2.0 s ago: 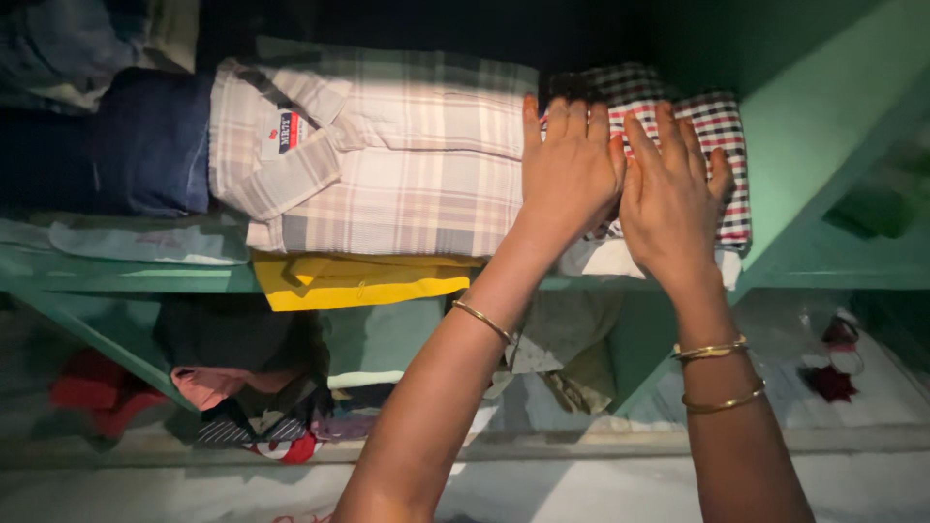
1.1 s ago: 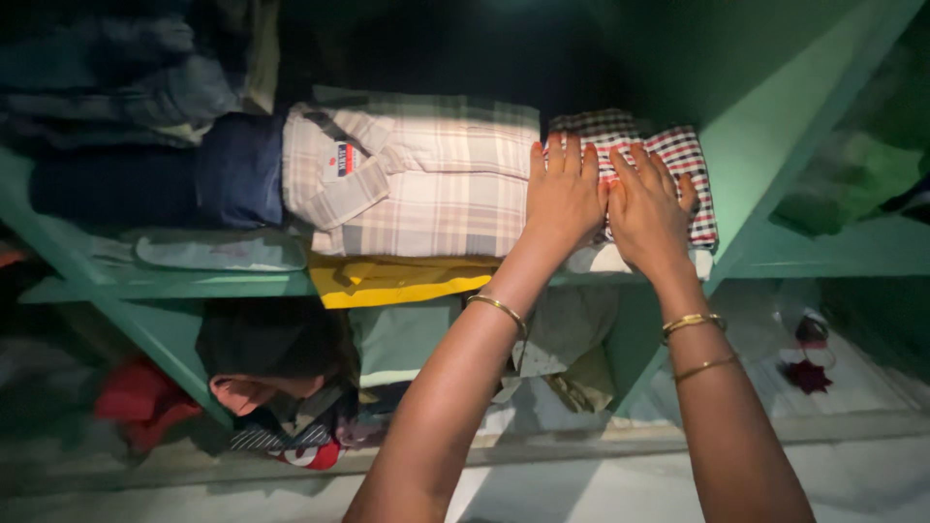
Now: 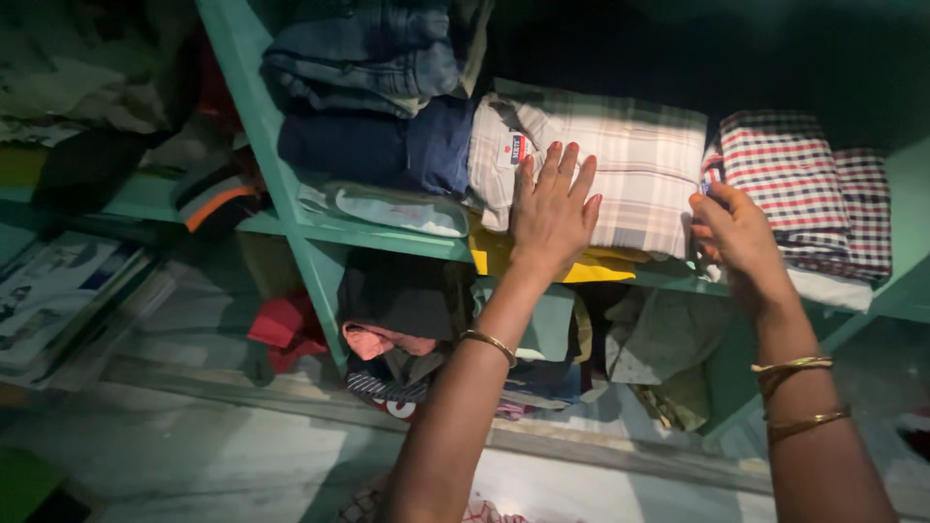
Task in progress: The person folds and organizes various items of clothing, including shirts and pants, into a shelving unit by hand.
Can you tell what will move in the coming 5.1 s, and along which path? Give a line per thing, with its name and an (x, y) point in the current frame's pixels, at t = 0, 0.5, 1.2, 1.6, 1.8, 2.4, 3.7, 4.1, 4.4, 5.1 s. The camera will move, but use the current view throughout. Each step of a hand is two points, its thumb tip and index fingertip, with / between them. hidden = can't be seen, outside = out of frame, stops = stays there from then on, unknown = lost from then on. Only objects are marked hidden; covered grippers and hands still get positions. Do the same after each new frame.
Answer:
beige plaid shirt: (593, 171) (601, 170) (553, 138) (541, 146) (543, 151) (547, 150) (580, 167) (649, 193) (732, 200) (907, 164)
left hand: (599, 197)/(590, 157) (599, 197)/(606, 152) (593, 213)/(569, 167) (571, 237)/(563, 211) (542, 262)/(533, 268) (558, 151)/(544, 104) (528, 176)/(471, 125) (589, 196)/(587, 183) (662, 192)/(654, 195) (836, 188)/(801, 173)
right hand: (700, 205)/(708, 197) (679, 174)/(677, 161) (573, 169)/(575, 113) (526, 163)/(542, 105) (510, 160)/(526, 109) (524, 173)/(533, 126) (592, 180)/(581, 151) (672, 202)/(650, 170) (757, 209)/(724, 183) (896, 229)/(915, 204)

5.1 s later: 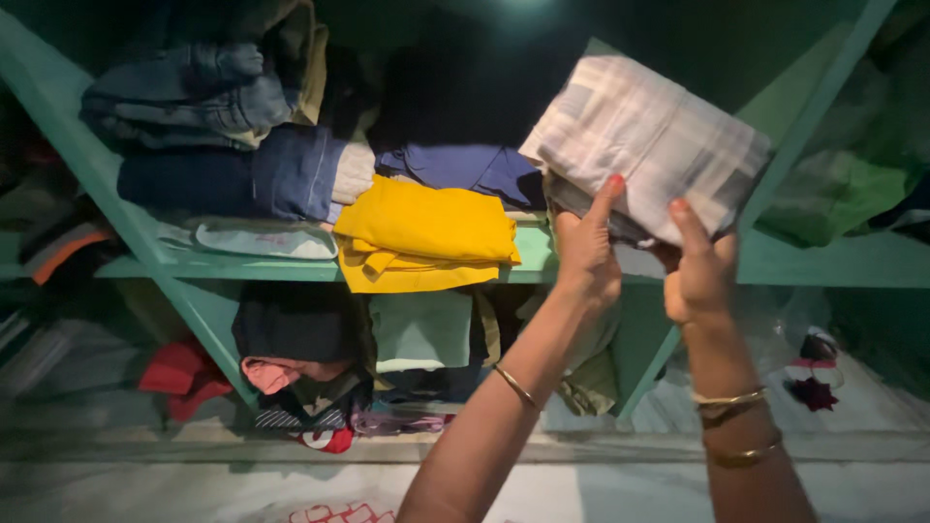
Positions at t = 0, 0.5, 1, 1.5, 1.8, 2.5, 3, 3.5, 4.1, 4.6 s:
beige plaid shirt: (647, 153) (656, 139) (650, 144) (675, 124) (655, 151) (640, 157) (626, 166) (629, 163) (638, 158) (638, 158)
yellow garment: (424, 232) (424, 232) (424, 232) (424, 232) (424, 232) (424, 232) (424, 232) (424, 232) (424, 232) (443, 230)
left hand: (618, 178)/(605, 166) (589, 153)/(585, 170) (592, 151)/(566, 163) (606, 140)/(612, 132) (600, 168)/(591, 166) (651, 156)/(635, 121) (635, 146)/(619, 158) (637, 172)/(617, 141) (596, 220)/(576, 163) (438, 222)/(422, 184)
right hand: (676, 208)/(692, 183) (702, 152)/(755, 105) (696, 164)/(735, 121) (740, 146)/(783, 96) (715, 162)/(729, 130) (659, 168)/(652, 124) (642, 158)/(643, 154) (636, 185)/(648, 143) (602, 212)/(629, 162) (448, 235)/(454, 202)

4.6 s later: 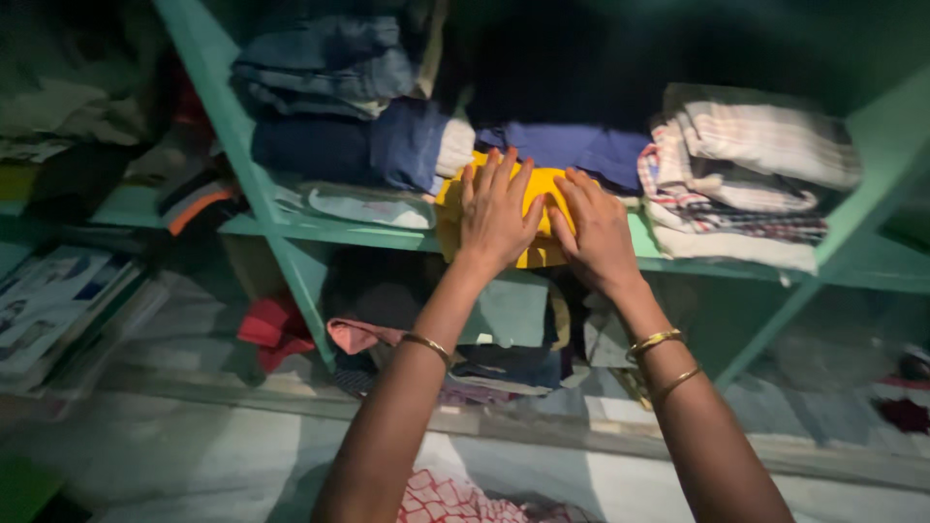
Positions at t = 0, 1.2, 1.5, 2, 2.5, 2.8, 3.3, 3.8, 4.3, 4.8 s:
yellow garment: (526, 211) (517, 209) (516, 209) (521, 209) (533, 218) (536, 219) (576, 152) (840, 69) (757, 114) (739, 110)
left hand: (541, 199)/(527, 161) (479, 196)/(458, 181) (506, 245)/(466, 172) (480, 243)/(487, 185) (494, 246)/(499, 195) (472, 236)/(491, 198) (503, 187)/(522, 147) (740, 95)/(806, 42) (690, 127)/(716, 88) (701, 136)/(722, 87)
right hand: (552, 212)/(561, 180) (530, 254)/(551, 196) (563, 251)/(558, 207) (575, 249)/(568, 209) (579, 267)/(580, 214) (575, 260)/(578, 219) (653, 182)/(649, 147) outside (836, 143)/(840, 121) (823, 140)/(825, 123)

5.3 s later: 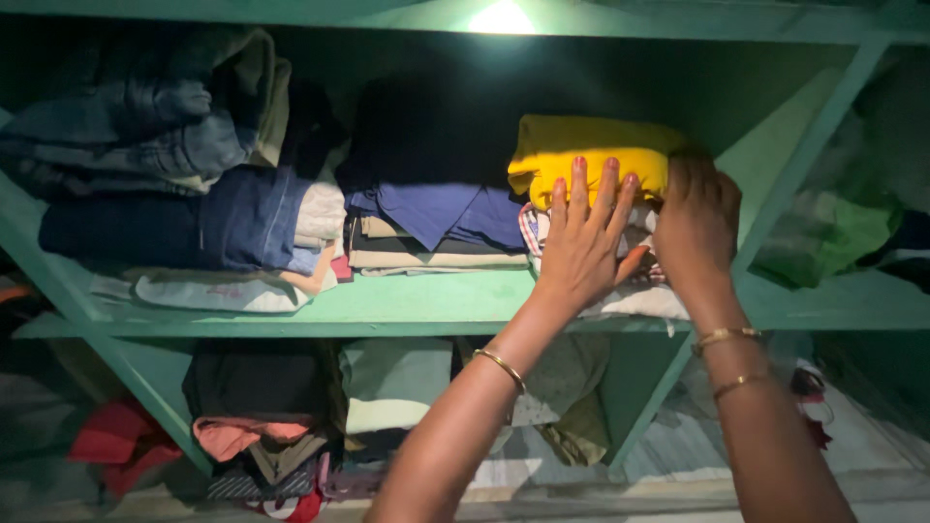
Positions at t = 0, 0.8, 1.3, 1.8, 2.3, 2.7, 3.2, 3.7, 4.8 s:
pale green garment: (395, 385) (395, 385) (395, 385) (395, 385) (395, 385) (395, 385) (395, 385) (395, 385) (408, 367)
left hand: (643, 248)/(630, 174) (629, 224)/(622, 170) (614, 268)/(617, 207) (487, 273)/(474, 224) (412, 298)/(406, 286) (411, 301)/(404, 291) (408, 303)/(403, 294) (414, 326)/(402, 297) (402, 396)/(392, 363)
right hand: (661, 197)/(673, 161) (628, 215)/(638, 171) (613, 256)/(644, 205) (491, 273)/(495, 240) (425, 299)/(427, 289) (424, 302)/(425, 293) (425, 306)/(426, 293) (422, 325)/(428, 296) (406, 412)/(413, 385)

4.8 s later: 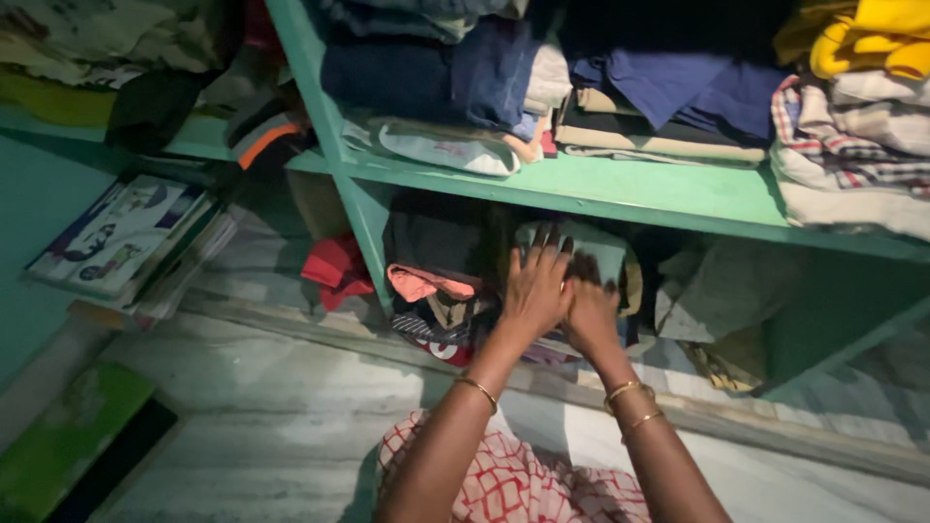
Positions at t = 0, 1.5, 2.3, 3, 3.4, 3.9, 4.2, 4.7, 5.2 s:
pale green garment: (574, 259) (734, 290) (624, 151) (595, 208) stops
brown shorts: hidden (584, 280) (584, 280) (566, 258) (571, 269) (597, 278) (655, 315) (705, 157) (610, 146)
left hand: (571, 284)/(566, 251) (664, 322)/(685, 289) (629, 193)/(613, 167) (552, 289)/(534, 265) (542, 288)/(525, 289) (599, 307)/(581, 295) (687, 348)/(677, 322) (687, 280)/(672, 239) (608, 270)/(604, 263)
right hand: (560, 301)/(569, 279) (634, 311)/(693, 294) (619, 205)/(619, 178) (557, 313)/(566, 294) (552, 320)/(559, 287) (605, 309)/(599, 297) (675, 336)/(659, 317) (668, 239)/(687, 187) (649, 261)/(657, 231)

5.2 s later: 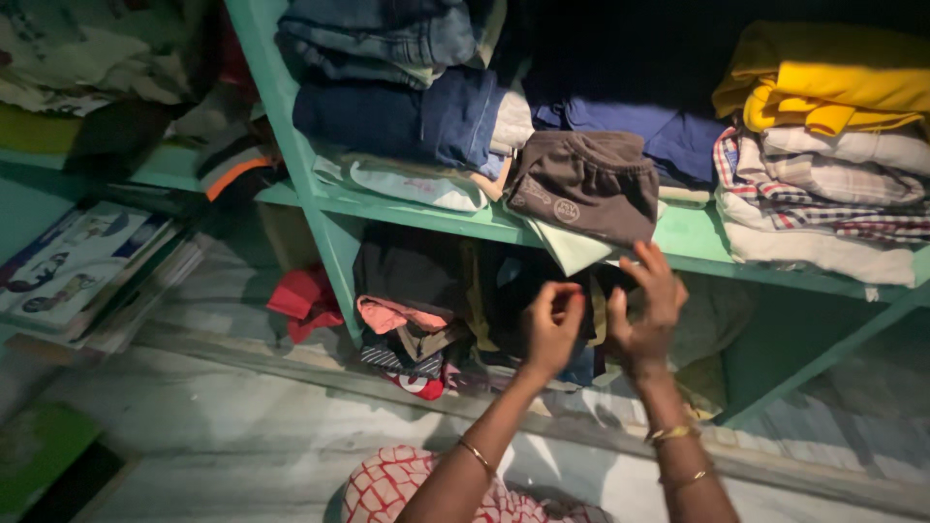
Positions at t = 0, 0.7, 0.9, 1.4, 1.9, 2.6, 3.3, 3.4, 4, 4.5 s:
black shorts with blue patch: (526, 291) (542, 298) (542, 297) (543, 294) (585, 305) (747, 349) (651, 177) (654, 173) (674, 162) (664, 168)
left hand: (580, 298)/(576, 292) (521, 318)/(500, 297) (528, 314)/(496, 299) (527, 312)/(500, 300) (574, 337)/(569, 317) (631, 334)/(627, 313) (619, 288)/(613, 259) (641, 272)/(638, 235) (642, 219)/(646, 177) (628, 246)/(630, 194)
right hand: (618, 290)/(624, 262) (535, 353)/(551, 341) (535, 348)/(554, 349) (538, 330)/(555, 341) (576, 308)/(568, 304) (702, 356)/(689, 348) (636, 254)/(667, 194) (649, 248)/(669, 204) (653, 228)/(665, 209) (632, 259)/(653, 217)

